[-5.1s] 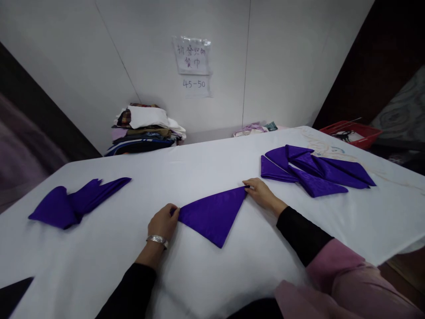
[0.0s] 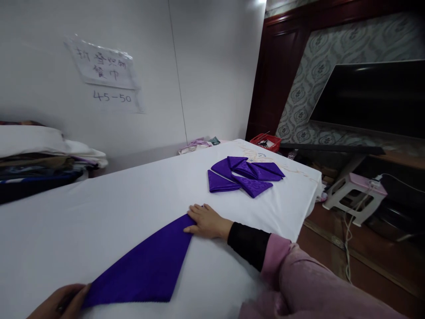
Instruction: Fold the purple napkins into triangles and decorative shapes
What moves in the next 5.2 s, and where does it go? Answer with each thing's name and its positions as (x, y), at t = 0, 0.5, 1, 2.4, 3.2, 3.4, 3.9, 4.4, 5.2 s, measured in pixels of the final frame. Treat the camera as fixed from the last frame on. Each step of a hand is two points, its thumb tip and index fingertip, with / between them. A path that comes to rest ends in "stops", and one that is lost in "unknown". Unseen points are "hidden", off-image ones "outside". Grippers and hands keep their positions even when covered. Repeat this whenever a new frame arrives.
purple triangular napkin: (150, 269) (151, 266) (155, 263) (156, 259) (146, 260) (144, 260) (142, 259) (144, 258) (151, 295)
right hand: (184, 232)/(185, 215) (193, 225)/(193, 211) (198, 212)/(199, 214) (189, 202)/(192, 206) (156, 241)/(151, 223) (166, 225)/(166, 210) (162, 266)/(150, 246) (178, 265)/(161, 272) outside

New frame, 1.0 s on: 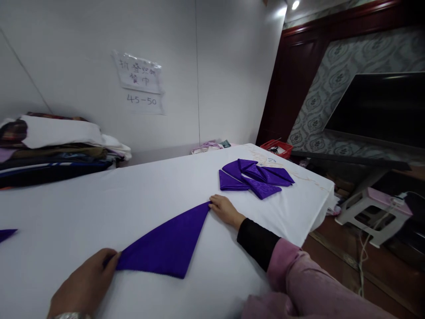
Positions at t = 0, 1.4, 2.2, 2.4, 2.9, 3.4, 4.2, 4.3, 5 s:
purple triangular napkin: (170, 244) (172, 240) (163, 239) (162, 240) (162, 237) (164, 236) (171, 263) (172, 265) (171, 267)
right hand: (209, 205)/(209, 207) (202, 195)/(204, 199) (173, 224)/(169, 209) (181, 213)/(181, 200) (178, 245)/(169, 227) (191, 247)/(177, 251) (171, 311)/(149, 303) (183, 308)/(159, 316) (158, 262)/(153, 262)

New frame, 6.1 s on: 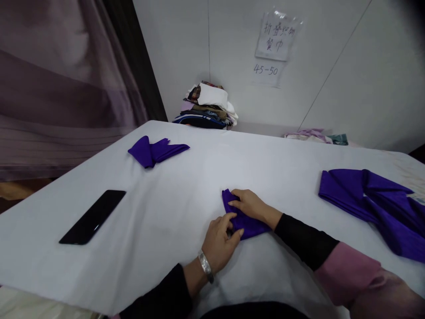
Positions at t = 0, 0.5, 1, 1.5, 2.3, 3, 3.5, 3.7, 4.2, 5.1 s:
purple triangular napkin: (245, 222) (244, 224) (243, 223) (245, 220) (243, 226) (250, 207) (244, 205) (244, 205) (249, 207) (250, 210)
left hand: (239, 229)/(236, 216) (228, 201)/(227, 195) (223, 198)/(220, 201) (222, 198)/(221, 200) (225, 198)/(228, 193) (219, 212)/(222, 214) (217, 213)/(224, 213) (225, 204)/(228, 203) (251, 190)/(246, 192) (252, 190)/(247, 198)
right hand: (230, 203)/(233, 203) (229, 206)/(231, 208) (240, 210)/(236, 206) (271, 220)/(268, 220) (275, 235)/(274, 233) (288, 228)/(277, 228) (253, 224)/(250, 201) (252, 226)/(251, 203) (257, 218)/(257, 197) (258, 219)/(257, 197)

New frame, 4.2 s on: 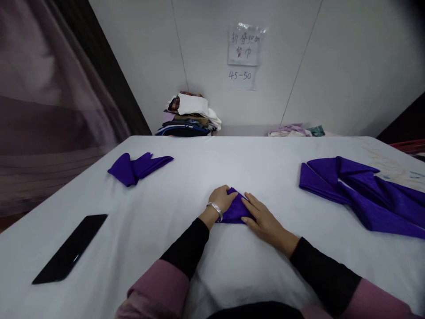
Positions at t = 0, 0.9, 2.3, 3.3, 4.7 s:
left hand: (236, 193)/(232, 195) (237, 192)/(234, 201) (233, 189)/(234, 185) (251, 213)/(254, 204) (245, 217)/(249, 207)
right hand: (243, 220)/(241, 199) (244, 220)/(240, 199) (267, 221)/(260, 212) (264, 220)/(259, 210) (267, 219)/(260, 221)

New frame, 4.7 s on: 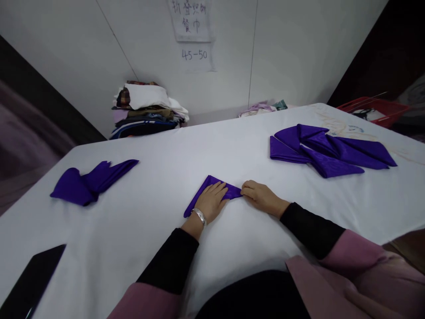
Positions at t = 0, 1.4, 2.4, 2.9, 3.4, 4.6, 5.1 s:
left hand: (227, 199)/(229, 189) (203, 210)/(209, 199) (196, 214)/(203, 202) (221, 198)/(211, 185) (221, 197)/(211, 184) (194, 198)/(189, 189) (223, 194)/(213, 182)
right hand: (246, 194)/(241, 198) (222, 216)/(215, 194) unknown

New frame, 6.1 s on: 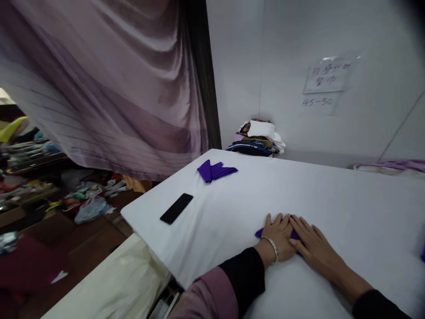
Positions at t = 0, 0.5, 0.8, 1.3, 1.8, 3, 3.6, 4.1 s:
purple triangular napkin: (292, 231) (292, 231) (292, 231) (292, 231) (292, 231) (300, 234) (304, 243) (315, 245)
left hand: (301, 241)/(297, 218) (280, 227)/(273, 211) (266, 220)/(261, 209) (306, 239)/(293, 215) (278, 224)/(270, 210) (283, 232)/(279, 212) (286, 240)/(296, 231) (286, 239)/(295, 231)
right hand: (290, 240)/(289, 219) (298, 249)/(297, 226) (297, 247)/(297, 223) (297, 247)/(298, 222) unknown

